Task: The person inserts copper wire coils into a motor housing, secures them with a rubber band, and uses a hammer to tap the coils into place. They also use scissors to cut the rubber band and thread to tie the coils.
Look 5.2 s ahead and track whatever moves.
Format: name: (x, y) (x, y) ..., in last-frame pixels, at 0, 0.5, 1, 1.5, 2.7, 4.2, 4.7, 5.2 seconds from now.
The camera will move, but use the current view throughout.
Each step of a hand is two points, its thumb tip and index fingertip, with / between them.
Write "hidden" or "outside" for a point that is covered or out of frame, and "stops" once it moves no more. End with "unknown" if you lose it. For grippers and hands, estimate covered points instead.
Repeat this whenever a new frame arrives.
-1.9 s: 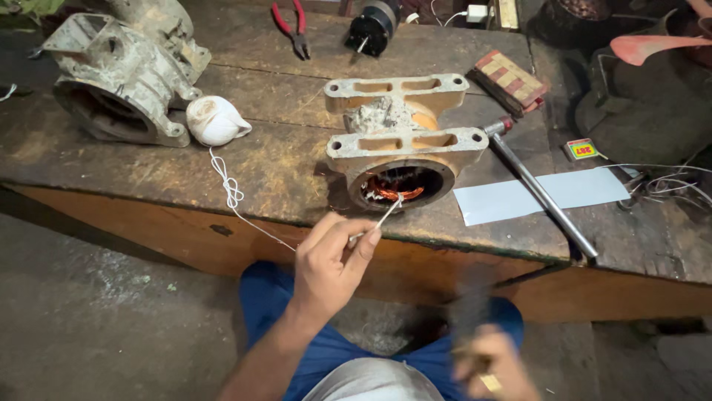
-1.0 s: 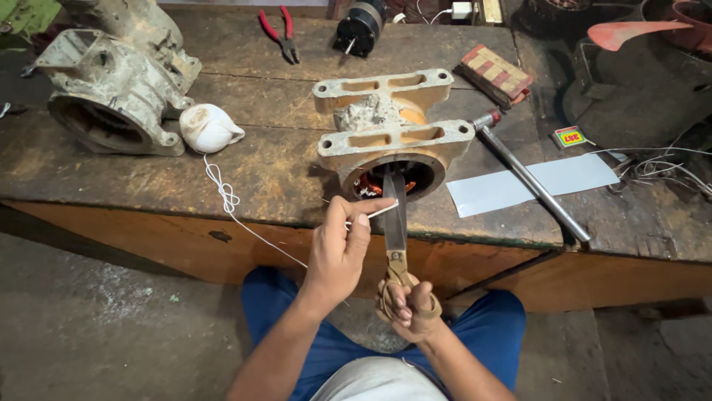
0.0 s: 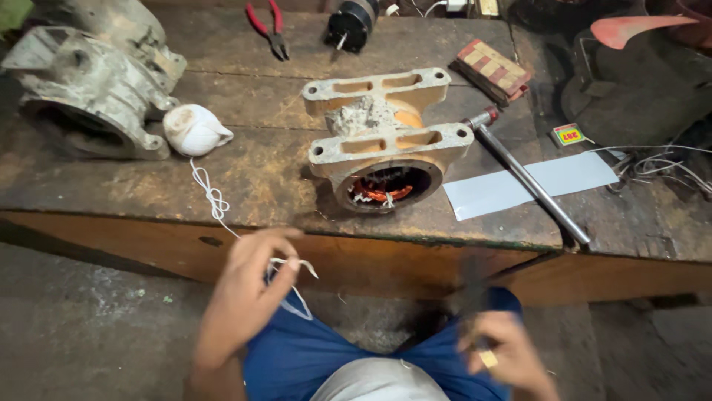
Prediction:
brass-handled scissors: (474, 321) (575, 163) (568, 163) stops
red-tipped mallet: (512, 164) (512, 164) (513, 161) (506, 233) (434, 218) (418, 230) (456, 219) (443, 215)
white string: (234, 234) (220, 210) stops
left hand: (294, 259)/(288, 252) (252, 152)/(249, 137) (290, 109)/(343, 95) (283, 128)/(331, 101) (305, 135)/(339, 117) (329, 135)/(341, 129) (330, 136)/(338, 130) (326, 128)/(338, 125)
right hand: (459, 371)/(462, 347) (604, 188)/(605, 184) (545, 193)/(557, 192) (480, 289)/(492, 252) (426, 276)/(433, 245) (458, 285)/(441, 252) (462, 276)/(473, 241) (435, 272)/(442, 238)

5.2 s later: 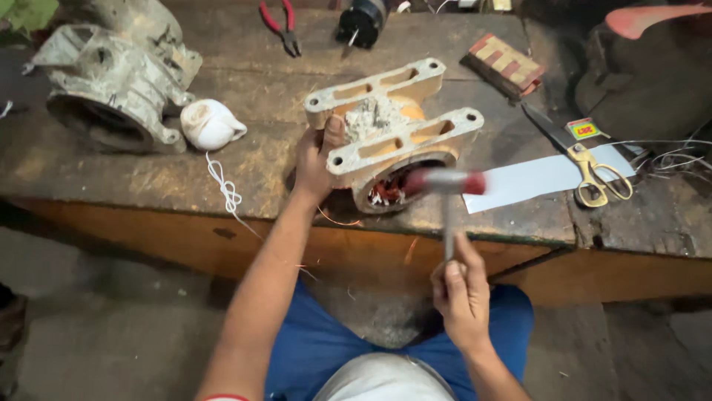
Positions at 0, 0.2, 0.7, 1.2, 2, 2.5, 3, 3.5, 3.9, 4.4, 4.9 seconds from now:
orange motor housing: (393, 134) (391, 141) (391, 136) (394, 120) (405, 143) stops
red-tipped mallet: (447, 207) (423, 213) (491, 229) (557, 244) (511, 280) (429, 227) (449, 264) (427, 234) (440, 266) (435, 220) (424, 259)
left hand: (333, 122)/(346, 120) (342, 134)/(349, 119) (352, 162)/(339, 124) (430, 208)/(359, 170) (380, 220)/(367, 177) (382, 216)/(369, 175) (389, 214)/(360, 170) (402, 213)/(360, 166) (393, 211)/(371, 171) stops
right hand: (441, 267)/(448, 233) (433, 270)/(438, 237) (475, 280)/(486, 248) (540, 300)/(566, 276) (511, 310)/(509, 299) (449, 291)/(453, 261) (480, 289)/(464, 272) (487, 288)/(457, 264) (491, 289)/(470, 276) (490, 272)/(462, 251) (485, 280)/(458, 264)

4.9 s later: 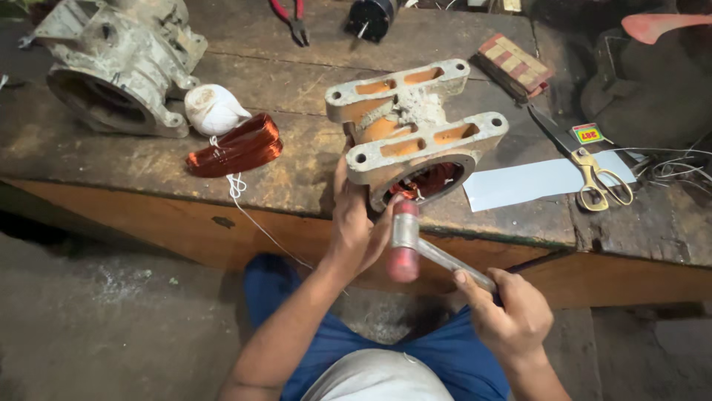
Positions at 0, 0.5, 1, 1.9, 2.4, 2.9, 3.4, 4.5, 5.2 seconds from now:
orange motor housing: (414, 131) (417, 135) (404, 91) (404, 130) (395, 132) (391, 136) (398, 130) stops
red-tipped mallet: (428, 251) (465, 233) (564, 249) (467, 218) (431, 208) (422, 213) (482, 237) (539, 135) (540, 133)
left hand: (402, 198)/(383, 158) (395, 194)/(366, 149) (488, 163)/(455, 110) (309, 99)/(336, 86) (310, 119)/(339, 98) (306, 124)/(337, 102) (307, 125)/(342, 103) (400, 232)/(382, 204) (287, 206)/(294, 219)
right hand: (487, 274)/(463, 257) (493, 289)/(489, 259) (535, 310)/(562, 285) (454, 276)/(471, 245) (430, 272)/(437, 240) (428, 275)/(437, 244) (482, 271)/(480, 253) (569, 187)/(564, 165) (576, 182)/(576, 164)

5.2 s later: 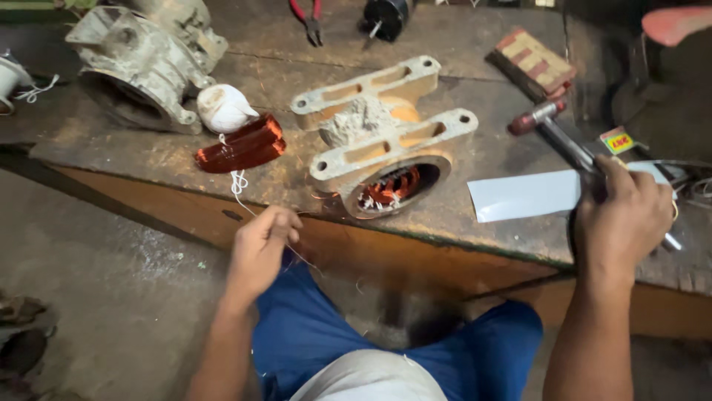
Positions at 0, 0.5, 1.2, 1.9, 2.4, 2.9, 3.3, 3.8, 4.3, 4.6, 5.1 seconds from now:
orange motor housing: (382, 138) (382, 138) (382, 138) (382, 138) (382, 138) (382, 138) (347, 142) (353, 154) (364, 152) (364, 152) (371, 156)
red-tipped mallet: (560, 138) (559, 136) (575, 159) stops
copper wire coil: (239, 139) (246, 142) (192, 268) (496, 324) (711, 312) (517, 151) (510, 155) (502, 156) (503, 156) (498, 161) (513, 159)
copper wire coil: (244, 154) (255, 154) (194, 273) (494, 328) (711, 321) (512, 155) (506, 160) (498, 161) (501, 160) (497, 165) (511, 168)
left hand: (278, 209)/(288, 222) (270, 170)/(252, 146) (200, 309)/(184, 288) (476, 308)/(488, 319) (337, 190)/(322, 138) (424, 191)/(407, 41) (355, 196)/(360, 117) (359, 203)/(318, 143) (334, 204)/(299, 145) (331, 225)/(302, 192) (315, 145)/(332, 130)
right hand: (601, 194)/(602, 174) (603, 188)/(607, 177) (473, 286)/(467, 274) (513, 375)/(511, 340) (642, 350)/(698, 332) (526, 195)/(530, 168) (518, 198)/(522, 176) (511, 200)/(515, 177) (505, 200)/(530, 162) (505, 203)/(527, 162) (388, 228)/(382, 192)

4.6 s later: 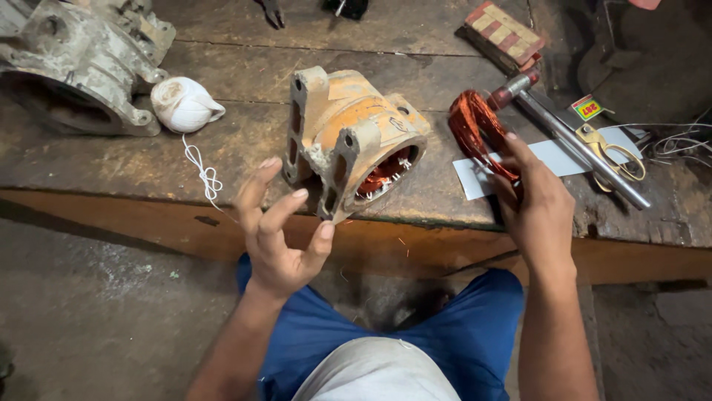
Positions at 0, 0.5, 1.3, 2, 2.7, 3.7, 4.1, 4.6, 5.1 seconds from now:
copper wire coil: (485, 136) (499, 133) (499, 133) (499, 133) (499, 133) (600, 77) (518, 296) (455, 286) (496, 280)
copper wire coil: (482, 140) (495, 147) stops
left hand: (328, 220)/(294, 189) (296, 136)/(309, 118) (291, 129)/(309, 105) (293, 130)/(322, 117) (265, 128)/(267, 104) (410, 360)/(413, 324) (423, 314)/(436, 276) (415, 257)/(435, 221) (441, 238)/(459, 196)
right hand: (496, 177)/(517, 134) (382, 216)/(372, 179) (378, 220)/(366, 178) (380, 215)/(377, 177) (471, 191)/(473, 175) (637, 127)/(635, 123) (578, 324)/(553, 309) (494, 287)/(472, 297) (535, 297)/(508, 296)

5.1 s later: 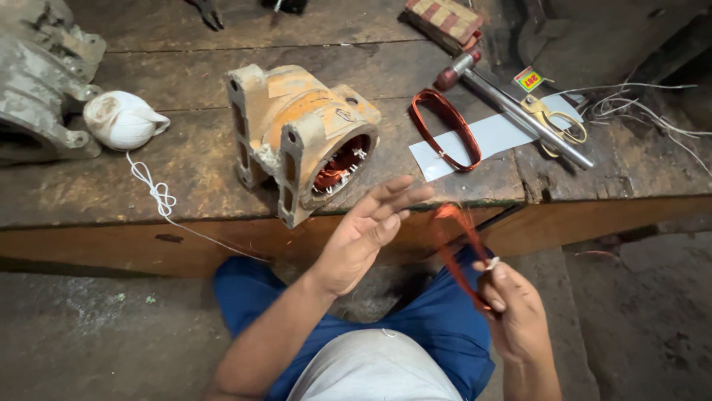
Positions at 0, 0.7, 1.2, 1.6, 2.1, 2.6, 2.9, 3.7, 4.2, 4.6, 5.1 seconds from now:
copper wire coil: (465, 258) (419, 297) (403, 296) (410, 291) (402, 276) (404, 312) (407, 322) (417, 326) (419, 344) (420, 334) hidden
left hand: (400, 224)/(415, 180) (399, 282)/(401, 224) (397, 295)/(409, 252) (361, 261)/(385, 270) (347, 265)/(371, 271) (376, 322)/(406, 266) (415, 302)/(416, 310) (413, 313)/(413, 320) (419, 325)/(415, 331) (413, 319)/(411, 333) (427, 347)/(417, 368)
right hand: (503, 270)/(478, 273) (457, 290)/(438, 301) (438, 285)/(425, 294) (444, 281)/(419, 269) (563, 268)/(631, 248) (451, 313)/(442, 301) (448, 310)/(432, 299) (441, 320)/(440, 316) (436, 330)/(445, 329) (448, 324)/(453, 325) (430, 352)/(446, 351)

